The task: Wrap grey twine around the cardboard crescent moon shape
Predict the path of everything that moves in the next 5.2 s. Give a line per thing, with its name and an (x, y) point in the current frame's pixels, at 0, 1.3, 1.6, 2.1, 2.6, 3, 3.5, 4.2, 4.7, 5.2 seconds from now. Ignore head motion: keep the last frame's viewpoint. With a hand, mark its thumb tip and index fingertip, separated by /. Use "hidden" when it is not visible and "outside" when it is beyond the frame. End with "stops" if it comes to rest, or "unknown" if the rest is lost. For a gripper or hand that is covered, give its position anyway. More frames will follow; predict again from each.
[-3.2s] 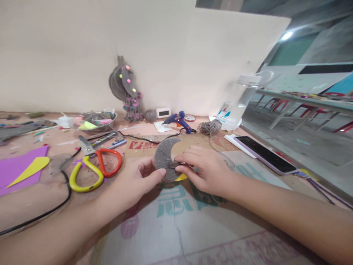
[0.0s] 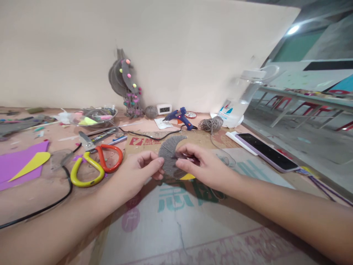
small dark thread snips: (189, 157) (178, 168) (178, 168) (186, 154) (187, 160) (189, 160) (190, 157) (188, 161) stops
left hand: (164, 159)/(161, 171) (164, 158)/(162, 170) (165, 158)/(161, 170) (163, 155)/(161, 167) (171, 167)/(170, 172) (162, 159)/(165, 175) (167, 164)/(167, 172) (174, 168)/(174, 165) (165, 164)/(172, 167) (166, 160)/(165, 172)
right hand: (176, 162)/(177, 160) (178, 169)/(176, 167) (177, 169)/(177, 168) (183, 160)/(181, 150) (174, 162)/(179, 169) (174, 161)/(177, 168) (176, 158)/(183, 165) (173, 161)/(180, 167) (174, 161)/(181, 167) (172, 160)/(177, 167)

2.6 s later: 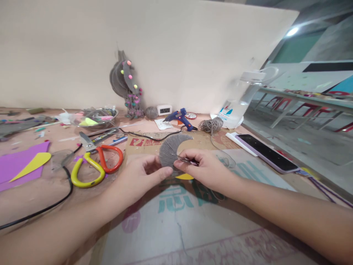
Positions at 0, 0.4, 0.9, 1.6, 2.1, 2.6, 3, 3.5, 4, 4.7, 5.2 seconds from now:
left hand: (171, 168)/(170, 172) (163, 160)/(165, 176) (167, 164)/(167, 173) (174, 169)/(174, 166) (166, 165)/(172, 168) (167, 161)/(165, 173) (170, 169)/(172, 171) (167, 165)/(170, 173) (168, 165)/(171, 172) (166, 160)/(167, 171) (170, 168)/(168, 175)

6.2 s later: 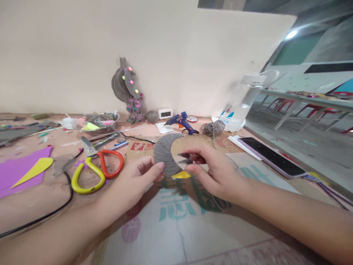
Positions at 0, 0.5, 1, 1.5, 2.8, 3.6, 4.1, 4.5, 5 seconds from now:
twine-wrapped crescent moon: (163, 154) (161, 152) (162, 153) (162, 153) (163, 153) (171, 149) (162, 153) (166, 152) (161, 157)
small dark thread snips: (189, 158) (180, 168) (179, 169) (177, 169) (186, 158) (192, 157) (184, 165) (188, 162) (184, 168)
left hand: (165, 164)/(162, 175) (164, 162)/(160, 174) (165, 164)/(161, 177) (165, 163)/(162, 177) (166, 164)/(163, 175) (167, 167)/(168, 176) (169, 170)/(167, 177) (165, 171)/(163, 179) (168, 171)/(170, 169)
right hand: (186, 166)/(181, 156) (184, 168)/(178, 165) (184, 169)/(178, 168) (187, 168)/(178, 170) (184, 166)/(181, 153) (180, 159)/(181, 165) (176, 172)/(173, 173) (176, 164)/(179, 170) (175, 171)/(174, 174)

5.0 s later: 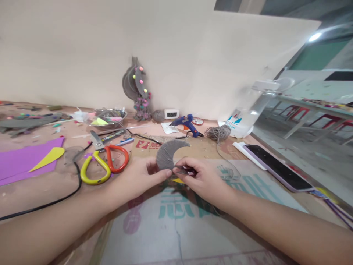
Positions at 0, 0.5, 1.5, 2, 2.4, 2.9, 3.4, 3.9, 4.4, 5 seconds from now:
twine-wrapped crescent moon: (165, 158) (169, 152) (166, 156) (166, 158) (166, 158) (169, 165) (170, 166) (166, 165) (171, 168) (167, 160)
small dark thread snips: (186, 170) (189, 165) (189, 163) (187, 168) (187, 169) (187, 168) (187, 164) (187, 168) (189, 166) (186, 163)
left hand: (170, 171)/(172, 169) (170, 172)/(166, 179) (169, 166)/(168, 173) (167, 165)/(165, 176) (168, 168)/(168, 176) (170, 172)/(173, 173) (171, 173)/(176, 172) (169, 171)/(174, 173) (172, 180)/(173, 179) (169, 170)/(168, 171)
right hand: (177, 172)/(176, 174) (178, 165)/(179, 169) (177, 163)/(179, 174) (175, 169)/(175, 176) (176, 169)/(177, 177) (174, 168)/(180, 177) (175, 168)/(183, 178) (175, 172)/(175, 166) (175, 170)/(184, 178) (185, 169)/(180, 159)

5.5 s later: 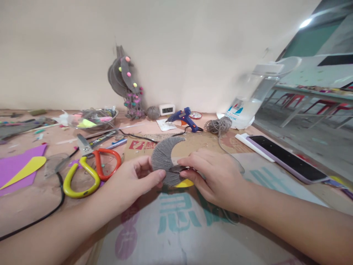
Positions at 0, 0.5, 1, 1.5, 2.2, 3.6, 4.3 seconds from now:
left hand: (166, 171)/(166, 173) (168, 172)/(171, 168) (167, 172)/(169, 171) (168, 175)/(173, 166) (168, 173)/(172, 171) stops

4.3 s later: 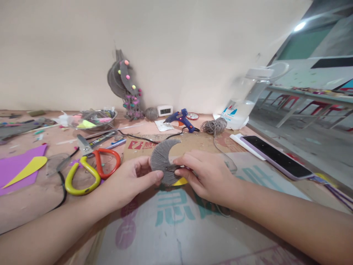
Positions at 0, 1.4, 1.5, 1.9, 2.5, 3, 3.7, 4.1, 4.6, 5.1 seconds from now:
small dark thread snips: (177, 168) (177, 169) (177, 169) (176, 170) (176, 169) (180, 165) (184, 174) (184, 173) (185, 170) (184, 173)
left hand: (166, 173)/(170, 168) (166, 175)/(170, 171) (166, 175)/(168, 172) (165, 176)/(168, 173) (165, 175)/(167, 173) (165, 172)/(167, 173) (168, 177)/(173, 175) (167, 179)/(172, 177) (164, 175)/(170, 179) (164, 177)/(167, 179)
right hand: (180, 170)/(176, 165) (180, 172)/(176, 167) (180, 171)/(175, 166) (179, 171)/(174, 168) (180, 171)/(175, 167) (182, 170)/(176, 161) (171, 177)/(173, 183) (172, 176)/(173, 180) (171, 174)/(174, 179) (170, 176)/(173, 181)

